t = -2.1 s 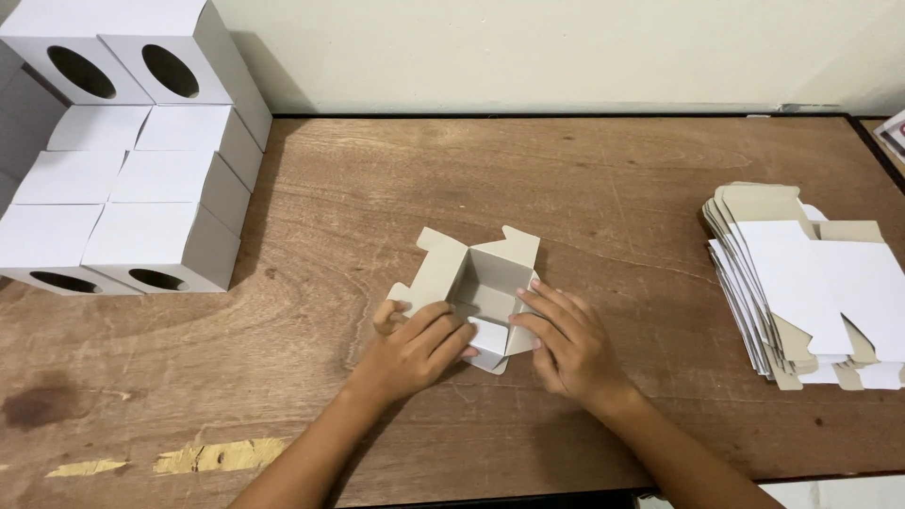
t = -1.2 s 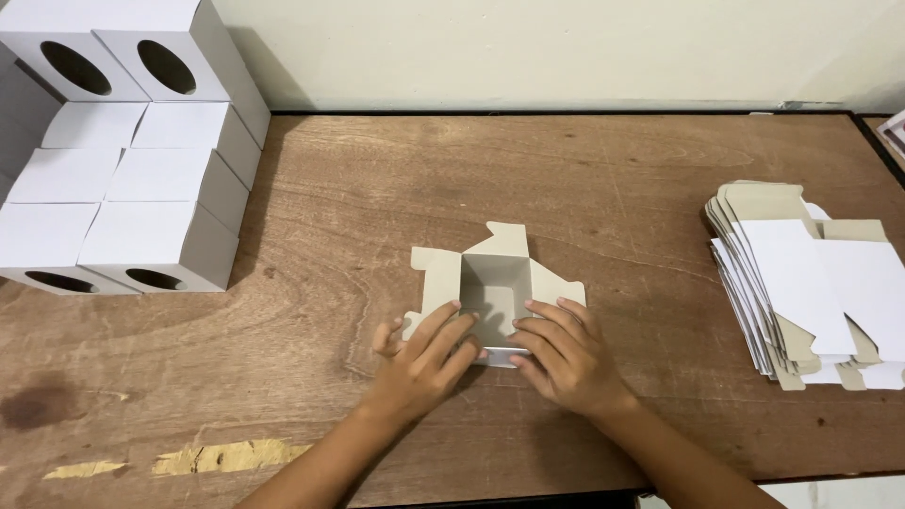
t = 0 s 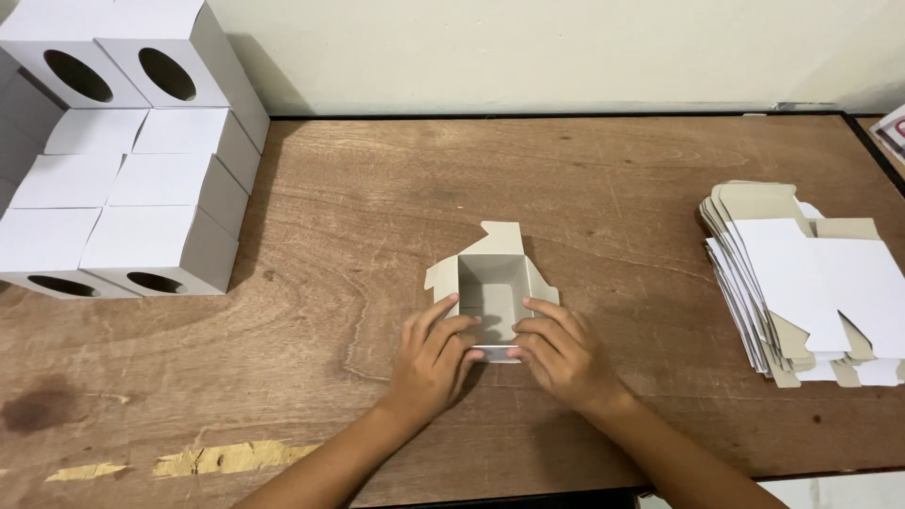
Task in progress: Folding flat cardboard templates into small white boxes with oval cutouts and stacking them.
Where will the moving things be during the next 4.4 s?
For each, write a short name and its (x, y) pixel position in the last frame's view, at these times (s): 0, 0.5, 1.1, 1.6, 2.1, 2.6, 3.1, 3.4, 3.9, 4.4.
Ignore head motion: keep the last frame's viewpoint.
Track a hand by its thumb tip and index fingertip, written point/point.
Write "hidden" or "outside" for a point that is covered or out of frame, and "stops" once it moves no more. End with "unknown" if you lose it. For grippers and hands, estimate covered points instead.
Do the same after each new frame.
small white cardboard box with oval cutout: (492, 301) (491, 303) (490, 302) (491, 303) (490, 303) (493, 301) (491, 297) (478, 307) (488, 327) (488, 331)
left hand: (483, 354)/(471, 344) (487, 345)/(489, 345) (487, 348)/(480, 349) (480, 353)/(459, 357) (479, 339)/(471, 337) (465, 358)/(430, 315) (391, 321)/(410, 271) (438, 335)/(392, 262) (481, 343)/(417, 281) (468, 335)/(412, 270)
right hand: (507, 351)/(519, 345) (502, 359)/(511, 343) (503, 351)/(509, 348) (512, 356)/(522, 344) (508, 371)/(548, 311) (528, 380)/(523, 352) (520, 364)/(501, 343) (504, 377)/(486, 361) (495, 394)/(484, 395) (509, 393)/(493, 390)

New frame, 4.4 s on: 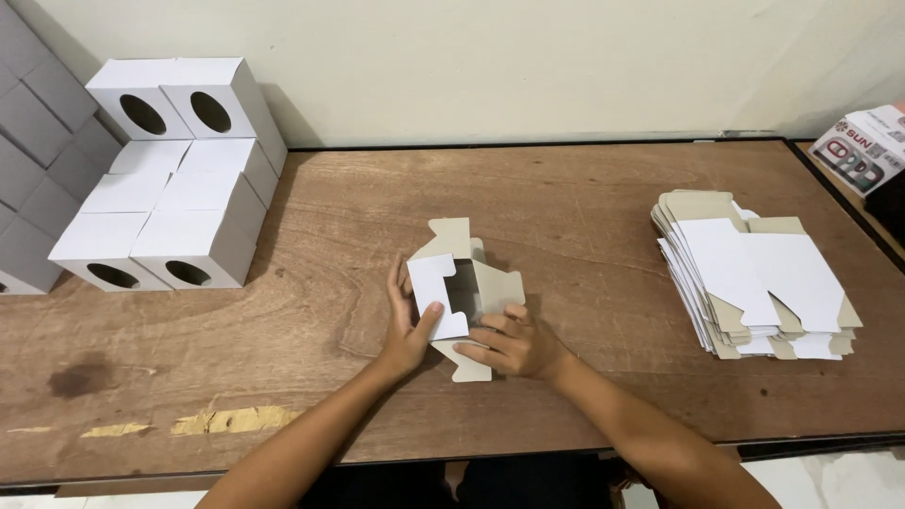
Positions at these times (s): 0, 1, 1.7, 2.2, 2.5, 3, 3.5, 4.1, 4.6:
small white cardboard box with oval cutout: (455, 300) (437, 298) (446, 298) (447, 301) (445, 298) (450, 295) (447, 296) (449, 289) (454, 290)
left hand: (440, 303)/(395, 255) (428, 302)/(400, 260) (458, 315)/(459, 273) (445, 320)/(433, 276) (442, 317)/(436, 283) (431, 312)/(428, 270) (446, 321)/(417, 267) (450, 325)/(416, 273) (456, 334)/(421, 278)
right hand: (470, 345)/(459, 348) (458, 339)/(450, 342) (489, 299)/(498, 244) (497, 320)/(515, 278) (493, 330)/(508, 304) (494, 326)/(477, 324) (491, 326)/(490, 321) (483, 334)/(504, 325) (483, 336)/(511, 331)

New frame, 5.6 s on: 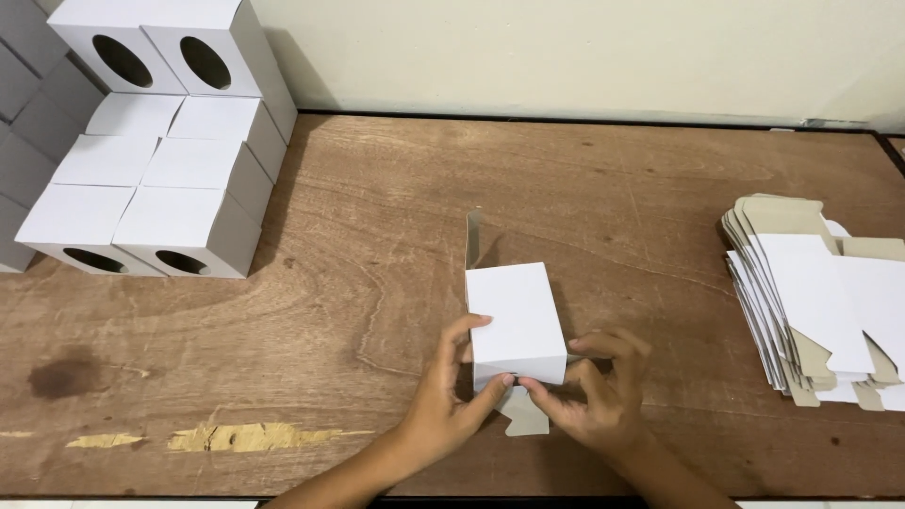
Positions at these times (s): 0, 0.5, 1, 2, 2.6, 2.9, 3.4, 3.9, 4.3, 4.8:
small white cardboard box with oval cutout: (515, 328) (514, 325) (517, 329) (515, 328) (520, 326) (512, 324) (488, 311) (486, 305) (500, 310) (500, 311)
left hand: (509, 376)/(488, 322) (506, 374)/(486, 318) (510, 376)/(486, 311) (506, 375)/(483, 310) (504, 371)/(488, 310) (498, 367)/(475, 304) (485, 353)/(414, 283) (483, 355)/(414, 286) (496, 366)/(461, 324) (504, 374)/(465, 336)
right hand: (517, 381)/(572, 383) (518, 379)/(569, 382) (525, 375)/(573, 384) (528, 373)/(569, 374) (537, 364)/(575, 387) (531, 370)/(561, 379) (529, 370)/(531, 345) (518, 390)/(529, 333) (540, 363)/(558, 363) (526, 372)/(557, 374)

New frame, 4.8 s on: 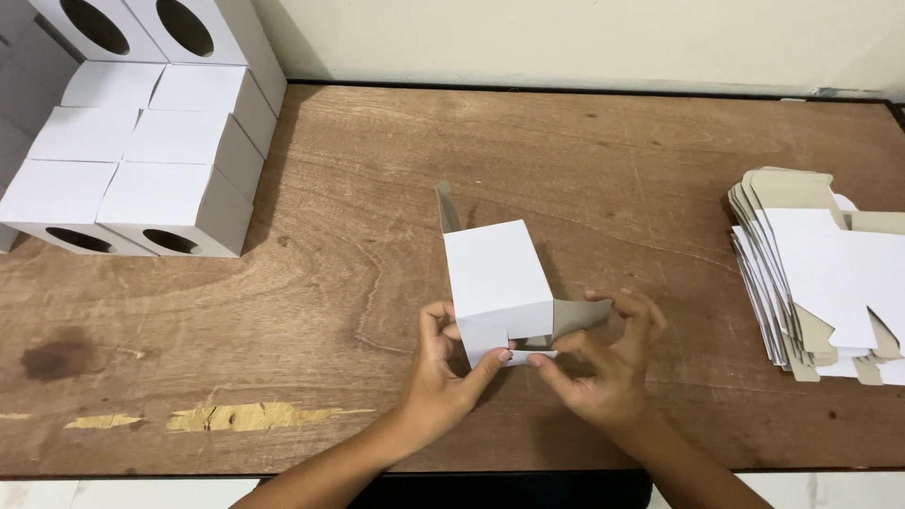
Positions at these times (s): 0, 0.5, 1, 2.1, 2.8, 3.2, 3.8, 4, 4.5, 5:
small white cardboard box with oval cutout: (501, 290) (505, 292) (504, 289) (486, 290) (483, 285) (487, 288) (483, 288) (482, 288) (470, 281) (466, 277)
left hand: (505, 354)/(465, 316) (508, 356)/(465, 316) (498, 338)/(498, 318) (490, 340)/(477, 319) (484, 337)/(478, 315) (492, 342)/(488, 314) (488, 340)/(480, 316) (491, 342)/(483, 317) (498, 347)/(480, 312) (500, 348)/(484, 306)
right hand: (527, 352)/(559, 353) (526, 356)/(555, 365) (538, 343)/(553, 350) (527, 358)/(538, 354) (530, 349)/(542, 332) (529, 344)/(546, 338) (531, 345)/(543, 334) (531, 341)/(541, 333) (527, 345)/(534, 318) (518, 356)/(529, 309)

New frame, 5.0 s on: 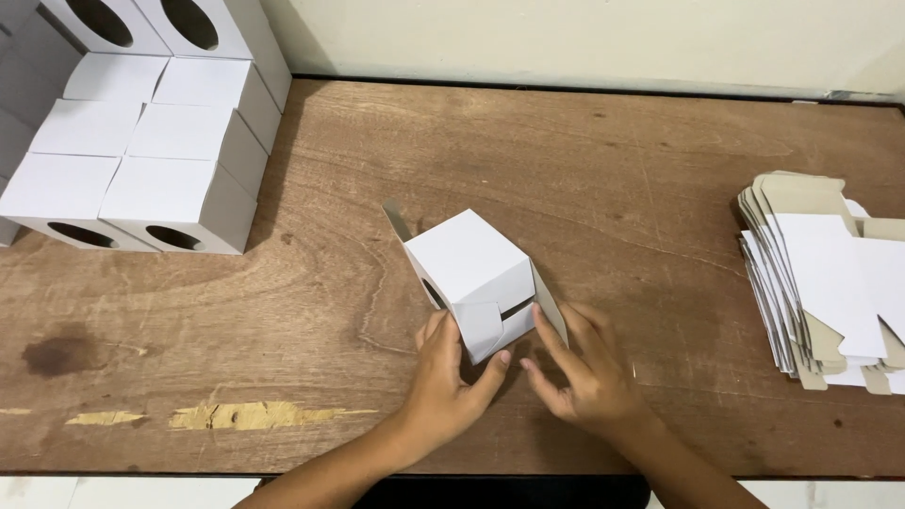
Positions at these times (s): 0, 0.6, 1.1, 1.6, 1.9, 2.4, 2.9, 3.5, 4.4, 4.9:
small white cardboard box with oval cutout: (472, 280) (466, 281) (466, 282) (495, 290) (516, 300) (508, 299) (505, 303) (506, 299) (525, 301) (521, 296)
left hand: (506, 353)/(491, 309) (502, 353)/(485, 315) (499, 351)/(487, 320) (505, 353)/(498, 324) (512, 360)/(517, 338) (517, 360)/(511, 334) (521, 361)/(513, 334) (520, 360)/(514, 336) (526, 369)/(512, 357) (514, 350)/(513, 335)
right hand: (523, 360)/(536, 313) (514, 364)/(528, 310) (518, 368)/(496, 355) (533, 363)/(563, 320) (531, 367)/(579, 295) (525, 374)/(569, 298) (534, 364)/(571, 301) (537, 361)/(572, 295) (534, 366)/(589, 323) (544, 353)/(574, 307)

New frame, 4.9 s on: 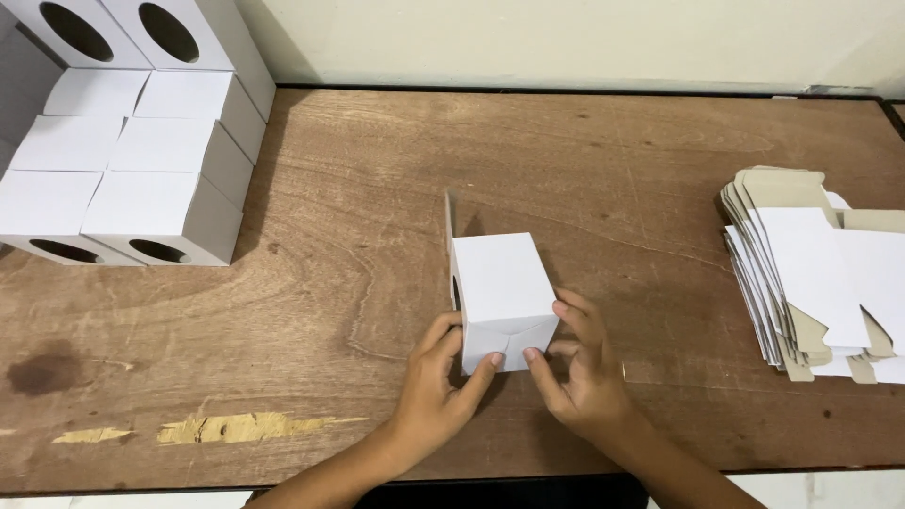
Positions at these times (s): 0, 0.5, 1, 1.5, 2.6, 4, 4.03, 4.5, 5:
small white cardboard box with oval cutout: (503, 298) (500, 308) (541, 287) (510, 293) (504, 309) stops
left hand: (496, 352)/(496, 337) (478, 343)/(477, 361) (477, 366)/(492, 347) (490, 360)/(477, 319) (505, 366)/(505, 336) (501, 365)/(497, 367) (500, 364)/(498, 365) (500, 358)/(496, 362) (494, 355)/(478, 354)
right hand: (529, 354)/(555, 307) (535, 379)/(580, 298) (518, 358)/(599, 290) (513, 350)/(523, 326) (517, 358)/(515, 354) (517, 357)/(531, 361) (516, 359)/(529, 358) (509, 363)/(527, 358) (513, 365)/(542, 348)

